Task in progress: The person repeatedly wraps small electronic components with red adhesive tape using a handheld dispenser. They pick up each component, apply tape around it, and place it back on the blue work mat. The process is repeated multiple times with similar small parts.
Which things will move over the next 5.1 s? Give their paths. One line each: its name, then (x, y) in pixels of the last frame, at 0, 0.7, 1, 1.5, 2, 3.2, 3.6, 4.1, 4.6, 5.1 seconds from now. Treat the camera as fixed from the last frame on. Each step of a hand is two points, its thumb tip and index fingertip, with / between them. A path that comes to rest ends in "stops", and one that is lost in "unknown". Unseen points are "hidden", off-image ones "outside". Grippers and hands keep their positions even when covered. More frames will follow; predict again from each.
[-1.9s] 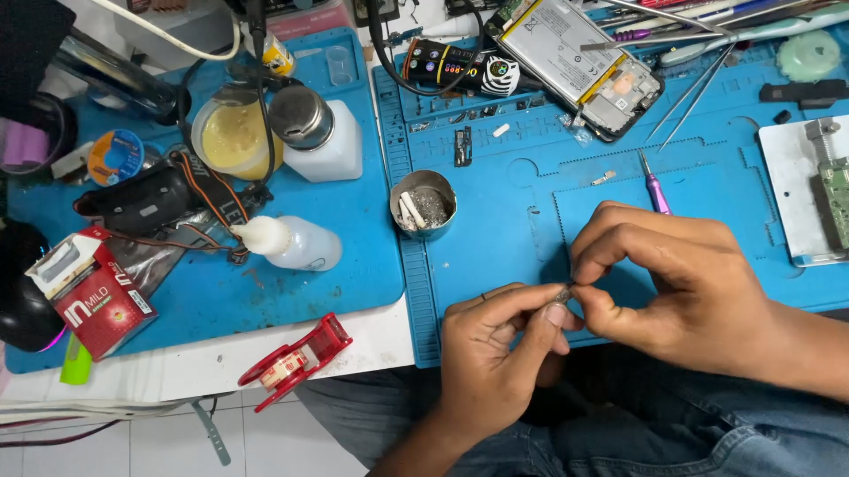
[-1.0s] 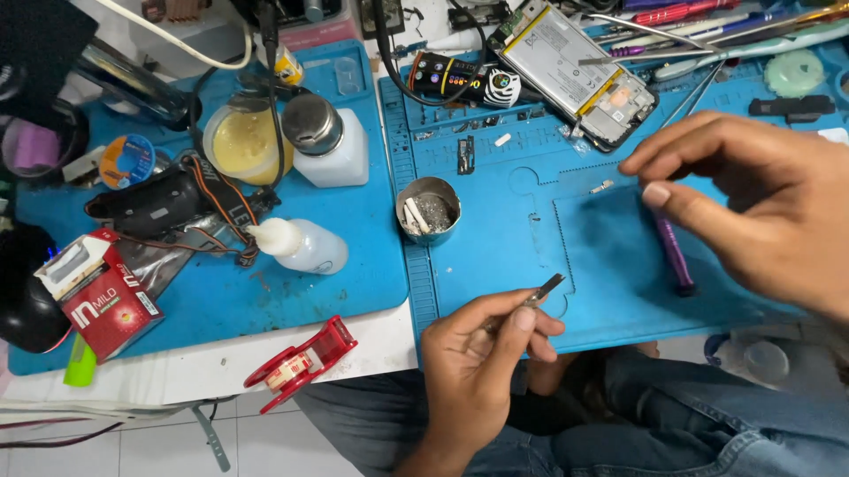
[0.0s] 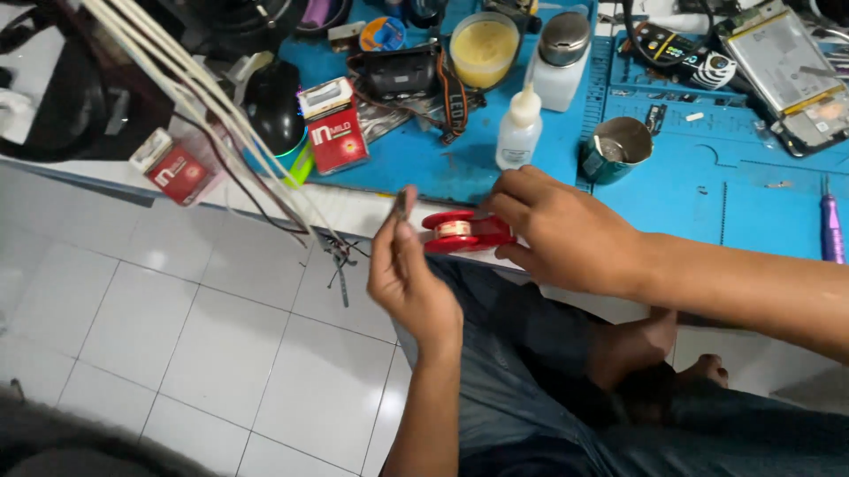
red tape dispenser: (467, 232) (650, 253) (691, 257) (699, 245) (686, 245) (684, 214) stops
small dark electronic component: (402, 207) (647, 152) (669, 148) (662, 133) (647, 131) (680, 220) (765, 263) (799, 290) (795, 292) (773, 306)
piece of clear tape: hidden hidden hidden hidden hidden hidden (799, 291) (785, 310) (782, 324) hidden
left hand: (402, 228)/(405, 203) (625, 171)/(644, 154) (647, 169)/(660, 155) (645, 159)/(652, 147) (633, 152)/(643, 143) (662, 241)/(669, 211) (738, 278)/(753, 256) (774, 297)/(789, 282) (782, 299)/(791, 284) (738, 298)/(758, 310)
right hand: (503, 247)/(483, 211) (657, 273)/(653, 291) (719, 287)/(728, 311) (733, 295)/(744, 324) (720, 291)/(742, 311) (791, 265)/(799, 258) (829, 315)/outside (804, 317)/(836, 223) (779, 315)/(809, 235) (789, 321)/(791, 281)

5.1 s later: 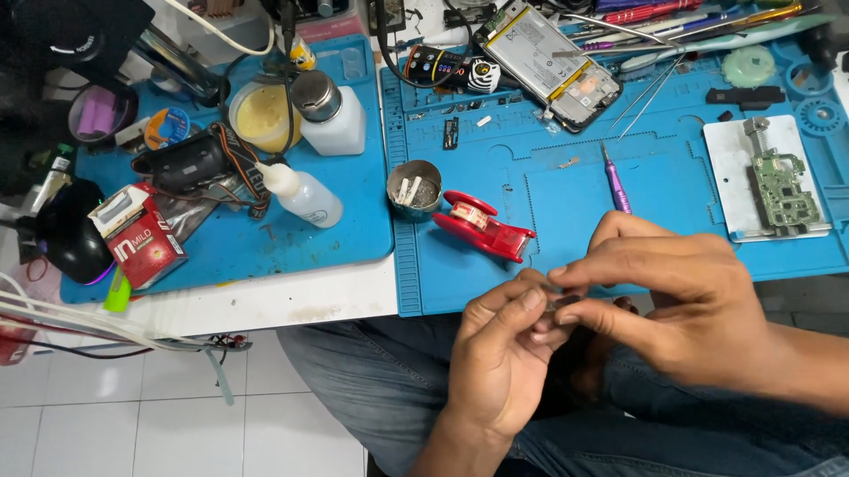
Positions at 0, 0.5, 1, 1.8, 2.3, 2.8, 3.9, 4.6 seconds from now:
small dark electronic component: (557, 302) (568, 319) (579, 356) (568, 345) (577, 341) (584, 365) (584, 349) (601, 328)
left hand: (540, 297)/(554, 306) (556, 328)/(562, 340) (569, 352)/(570, 343) (556, 369)/(561, 350) (561, 350)/(560, 346) (576, 373)/(575, 373) (564, 347)/(574, 351) (543, 393)/(551, 370)
right hand: (563, 318)/(555, 279) (582, 337)/(567, 321) (605, 360)/(582, 352) (609, 355)/(585, 347) (590, 357)/(583, 306) (593, 366)/(566, 352) (598, 358)/(579, 331) (635, 303)/(618, 280)

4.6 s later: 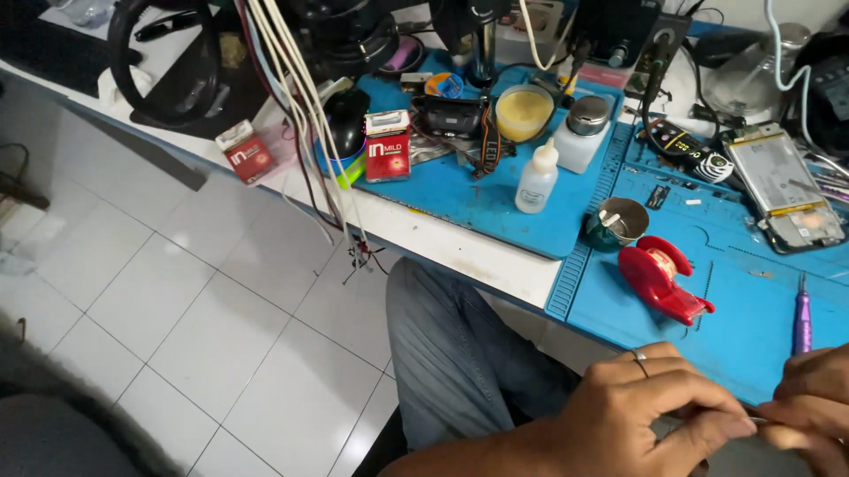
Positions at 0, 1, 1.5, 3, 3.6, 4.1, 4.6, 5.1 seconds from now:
red tape dispenser: (662, 280) (662, 280) (662, 280) (662, 280) (670, 282) (671, 283) (677, 284) (679, 285)
small dark electronic component: (756, 421) (728, 381) (725, 389) (662, 341) (686, 319) (678, 333) (682, 331) (686, 318)
left hand: (738, 417)/(747, 406) (698, 364)/(700, 367) (707, 379)/(702, 380) (647, 345)/(650, 349) (670, 315)/(657, 319) (661, 331)/(644, 335) (665, 328)/(649, 331) (670, 318)/(654, 321)
right hand: (771, 432)/(759, 404) (757, 402)/(734, 371) (731, 409)/(717, 391) (722, 338)/(715, 323) (679, 315)/(683, 300) (703, 305)/(698, 315) (715, 321)/(727, 344) (704, 326)/(715, 341)

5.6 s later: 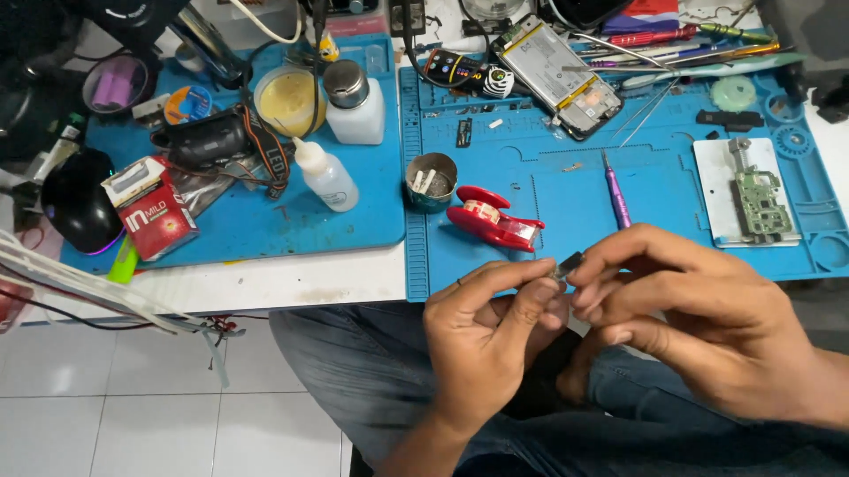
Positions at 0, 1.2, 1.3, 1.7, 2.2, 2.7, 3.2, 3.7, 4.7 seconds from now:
small dark electronic component: (565, 269) (586, 286) (590, 282) (585, 299) (601, 332) (625, 360) (622, 337) (610, 322) (629, 339)
left hand: (552, 284)/(551, 264) (581, 294)/(580, 273) (576, 288)/(581, 281) (566, 291)/(571, 293) (582, 328)/(588, 316) (606, 361)/(594, 334) (615, 364)/(587, 315) (598, 357)/(563, 332) (626, 360)/(625, 372)
right hand: (611, 334)/(587, 327) (601, 301)/(590, 309) (598, 301)/(591, 306) (602, 307)/(600, 298) (625, 344)/(620, 339) (637, 356)/(618, 351) (643, 340)/(645, 335) (630, 343)/(629, 342) (628, 357)/(646, 355)

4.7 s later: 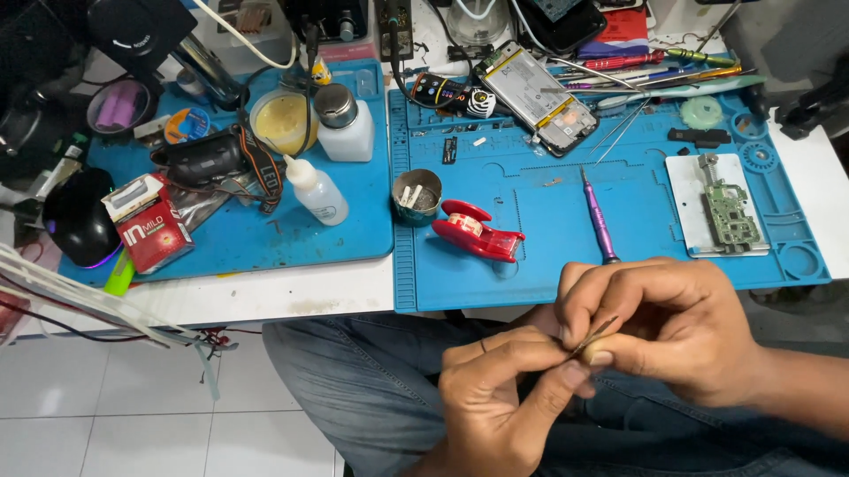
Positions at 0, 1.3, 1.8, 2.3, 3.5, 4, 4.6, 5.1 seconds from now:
small dark electronic component: (592, 338) (596, 343) (612, 376) (592, 352) (614, 351) (568, 330) (545, 320) (447, 305)
left hand: (589, 357)/(588, 369) (574, 368)/(580, 390) (594, 413)/(613, 421) (582, 361)/(584, 375) (582, 365)/(594, 398) (531, 347)/(534, 351) (551, 332)/(542, 312) (460, 301)/(463, 307)
right hand: (590, 355)/(608, 353) (587, 366)/(602, 354) (611, 397)/(577, 374) (589, 360)/(586, 349) (587, 372)/(580, 359) (568, 343)/(562, 350) (545, 336)/(566, 352) (543, 261)/(539, 242)

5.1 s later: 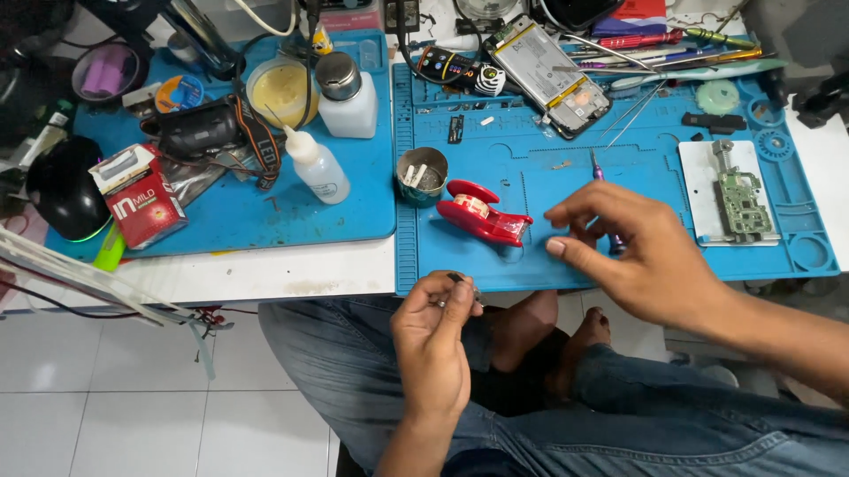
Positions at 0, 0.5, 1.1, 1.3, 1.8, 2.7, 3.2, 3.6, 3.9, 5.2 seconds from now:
red tape dispenser: (483, 215) (481, 221) (483, 299) (472, 297) (461, 295) (463, 254) (481, 212) stops
small dark electronic component: (451, 289) (446, 281) (472, 344) (451, 337) (440, 334) (467, 291) (438, 290) (477, 278) (499, 277) (533, 297)
piece of clear tape: hidden hidden hidden hidden (538, 315) hidden hidden (531, 290) (530, 310) hidden
left hand: (465, 285)/(467, 291) (449, 279)/(452, 280) (486, 337)/(485, 337) (459, 335)/(460, 332) (442, 335)/(447, 330) (450, 292)/(451, 288) (435, 291)/(437, 297) (461, 291)/(454, 289) (482, 290)/(464, 289) (517, 298)/(502, 291)
right hand: (552, 246)/(547, 226) (512, 249)/(513, 223) (518, 300)/(518, 317) (536, 306)/(542, 323) (536, 305)/(548, 320) (514, 296)/(511, 300) (519, 240)/(520, 244) (549, 288)/(538, 280) (543, 311)/(531, 229) (538, 309)/(521, 290)

